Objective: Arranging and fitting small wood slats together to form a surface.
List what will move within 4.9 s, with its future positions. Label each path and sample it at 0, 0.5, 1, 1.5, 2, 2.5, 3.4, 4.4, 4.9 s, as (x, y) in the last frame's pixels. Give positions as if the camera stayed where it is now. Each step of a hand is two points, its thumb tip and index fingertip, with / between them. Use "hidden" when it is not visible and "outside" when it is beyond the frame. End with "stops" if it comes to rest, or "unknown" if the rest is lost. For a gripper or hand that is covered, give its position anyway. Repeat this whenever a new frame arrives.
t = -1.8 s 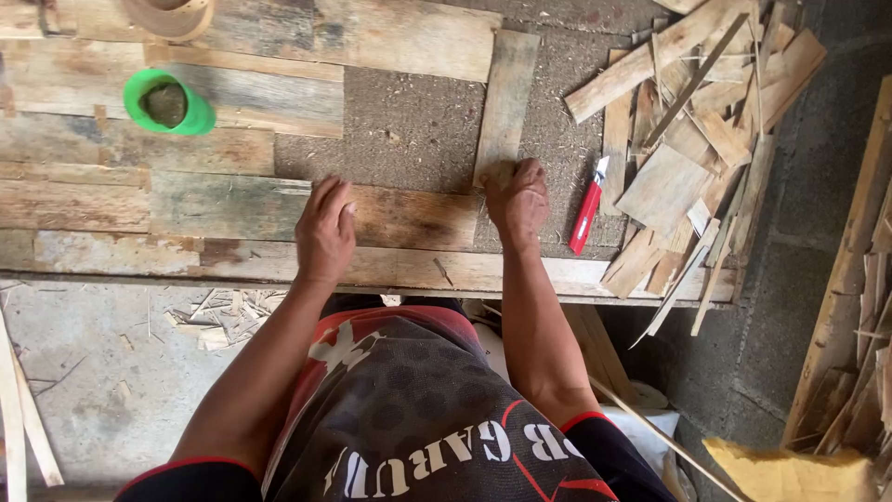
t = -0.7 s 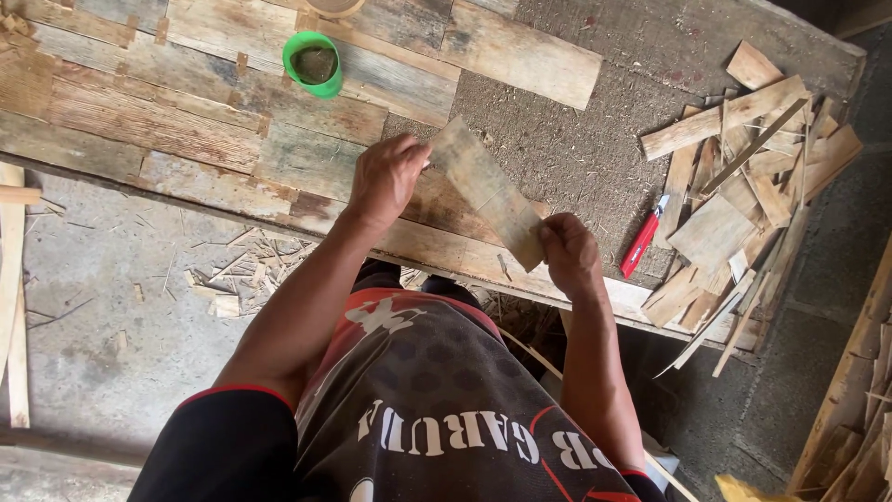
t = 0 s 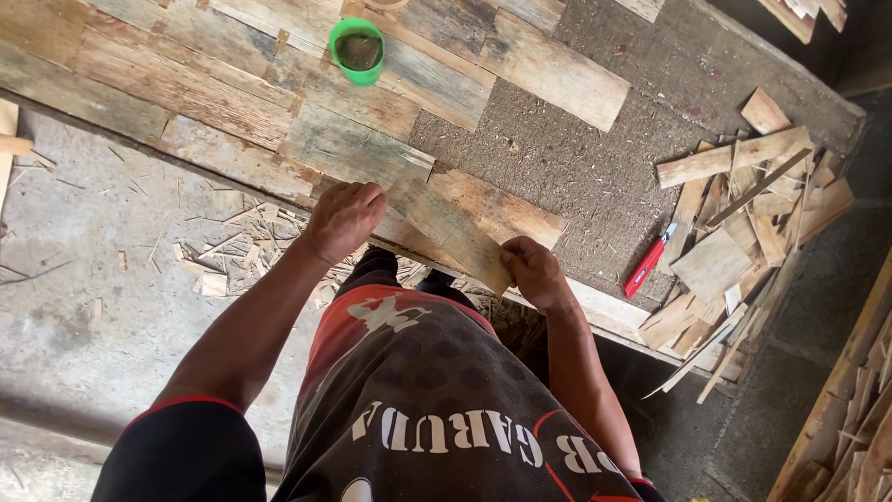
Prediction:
long grey-green wood slat: (450, 234) (423, 226) (421, 210) (423, 190) (419, 190) (421, 207) (421, 203) (490, 160) (490, 154)
left hand: (372, 201)/(370, 210) (344, 192)/(340, 198) (337, 179)/(343, 180) (351, 158)/(356, 161) (346, 160)/(351, 161) (341, 164)/(341, 173) (328, 190)/(328, 209) (397, 163)/(403, 155) (399, 174)/(415, 146)
right hand: (502, 253)/(495, 258) (478, 249)/(471, 252) (489, 230)/(481, 230) (494, 219)/(487, 217) (494, 223)/(485, 220) (487, 232)/(479, 228) (484, 234)/(475, 231) (537, 201)/(532, 205) (535, 189)/(533, 196)

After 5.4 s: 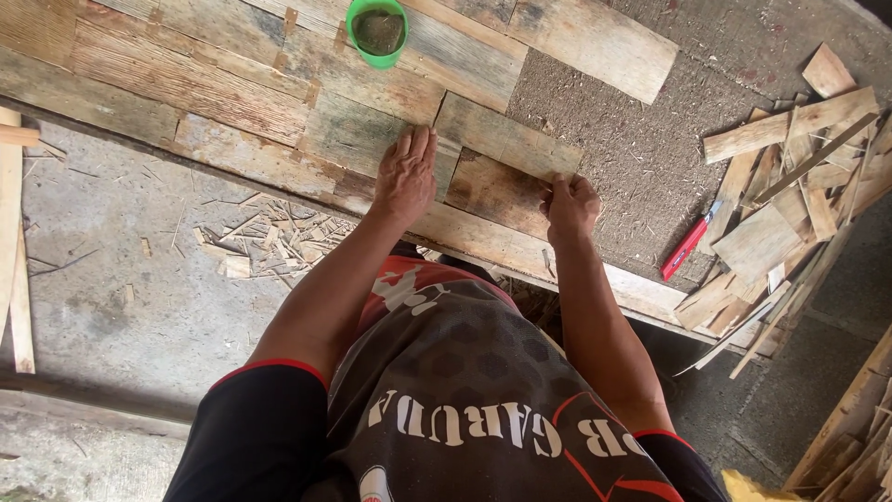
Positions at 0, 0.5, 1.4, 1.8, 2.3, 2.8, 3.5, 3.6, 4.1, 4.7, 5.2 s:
long grey-green wood slat: (507, 139) (507, 136) (501, 137) (497, 136) (497, 137) (497, 136) (498, 140) (498, 142) (500, 148) (496, 152) (495, 155)
left hand: (418, 170)/(426, 124) (419, 170)/(426, 120) (418, 168)/(423, 121) (418, 169)/(421, 122) (417, 170)/(421, 122) (417, 170)/(421, 124) (442, 145)/(438, 107) (462, 146)/(457, 96) (463, 145)/(457, 100) (498, 149)/(469, 99) (498, 152)/(472, 101)
right hand: (557, 174)/(554, 180) (556, 169)/(554, 178) (560, 169)/(564, 171) (556, 168)/(562, 170) (556, 167)/(569, 165) (506, 176)/(540, 148) (511, 179)/(540, 150) (510, 179)/(538, 150) (509, 180)/(538, 152) (509, 181)/(538, 153) (548, 142)/(552, 146)

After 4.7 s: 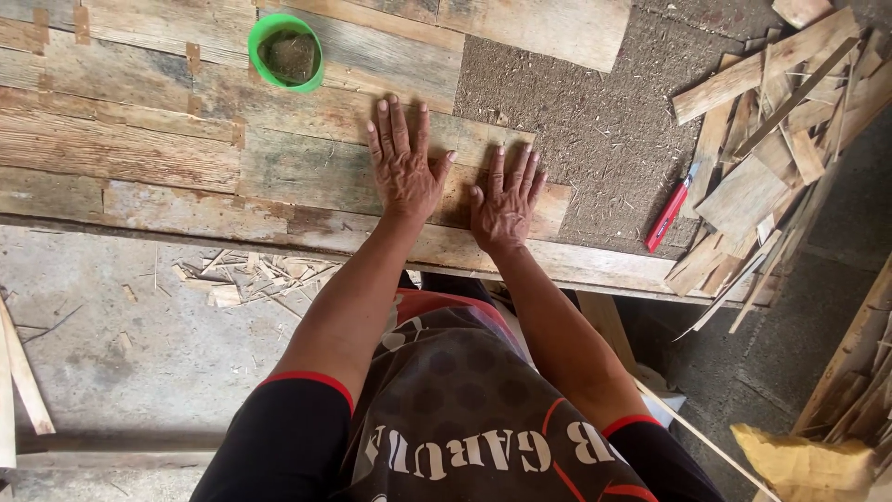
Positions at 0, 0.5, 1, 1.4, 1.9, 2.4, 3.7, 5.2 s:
short square wood piece: (742, 197) (742, 197) (742, 197) (742, 197) (742, 197) (757, 209) (483, 85) (482, 88)
right hand: (475, 182)/(502, 145) (513, 129)/(519, 131) (520, 122)/(524, 125) (667, 208)/(670, 210) (736, 238)/(741, 242) (747, 241)/(749, 243) (509, 125)/(517, 116) (510, 130)/(520, 120)

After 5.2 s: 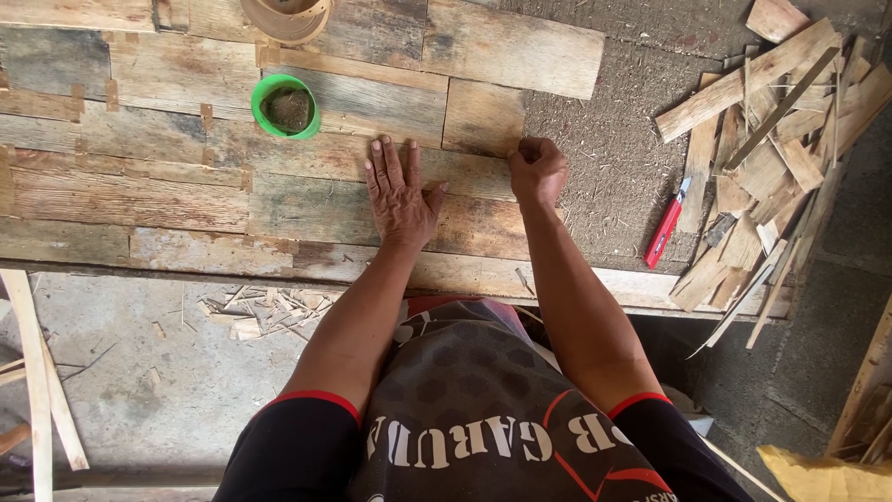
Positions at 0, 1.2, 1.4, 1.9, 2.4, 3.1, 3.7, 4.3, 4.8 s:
right hand: (515, 154)/(524, 145) (478, 155)/(512, 112) (478, 155)/(511, 113) (478, 158)/(511, 114) (478, 159)/(512, 115) (478, 162)/(514, 115) (520, 139)/(551, 110) (578, 214)/(599, 193) (600, 255)/(622, 231)

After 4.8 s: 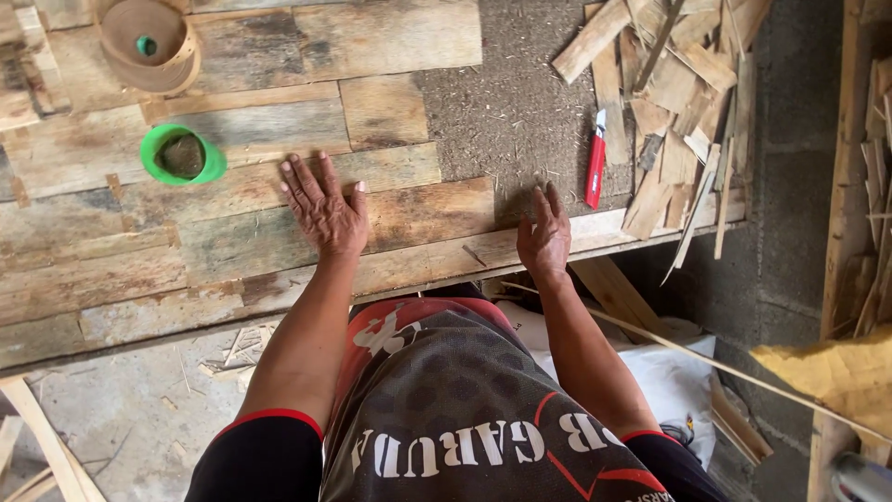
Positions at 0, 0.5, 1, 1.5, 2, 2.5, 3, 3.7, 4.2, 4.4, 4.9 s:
left hand: (362, 182)/(316, 151) (366, 179)/(319, 152) (370, 185)/(320, 155) (370, 183)/(318, 155) (367, 177)/(317, 146) (367, 173)/(315, 140) (364, 173)/(309, 140) (359, 167)/(309, 136) (343, 160)/(296, 134) (313, 184)/(262, 169) (304, 352)/(275, 350)
right hand: (526, 215)/(539, 187) (532, 218)/(547, 190) (533, 218)/(548, 188) (535, 218)/(549, 189) (532, 214)/(544, 184) (529, 214)/(543, 184) (525, 214)/(540, 186) (523, 216)/(539, 187) (523, 219)/(537, 190) (524, 220)/(536, 192) (559, 190)/(581, 162)

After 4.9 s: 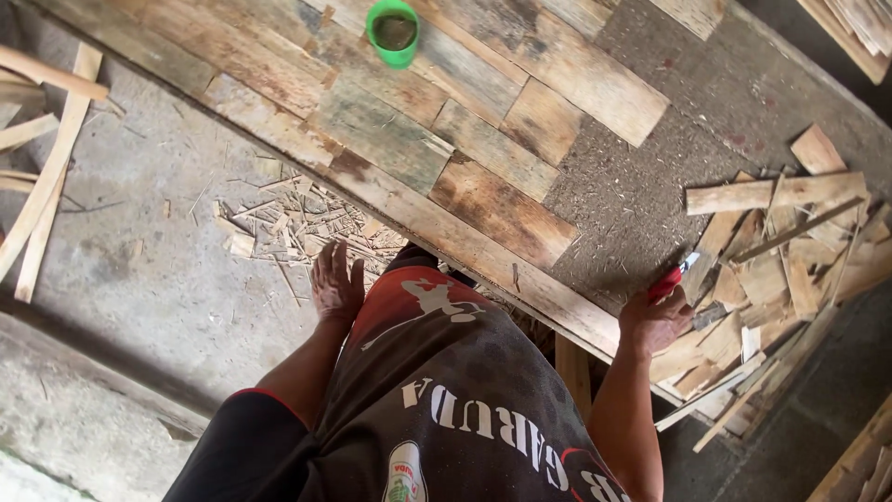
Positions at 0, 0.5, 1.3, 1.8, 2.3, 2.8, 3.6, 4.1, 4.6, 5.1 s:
bunch of brown tape pieces: hidden hidden outside outside outside outside (383, 85) stops
single brown tape piece: hidden hidden hidden hidden hidden hidden (295, 8) (295, 8) (320, 41) (348, 80)
left hand: (361, 260)/(342, 240) (323, 240)/(320, 238) outside outside outside (281, 3)/(280, 3) (336, 61)/(347, 56) (293, 3)/(296, 1) (283, 5)/(283, 6) (341, 93)/(347, 93)
right hand: (645, 295)/(680, 288) (635, 286)/(665, 291) (563, 263)/(590, 264) (513, 250)/(541, 242) (501, 238)/(521, 231) (493, 222)/(512, 213) (409, 139)/(417, 121) (402, 143)/(409, 125) (381, 131)/(385, 113) (342, 87)/(352, 73)

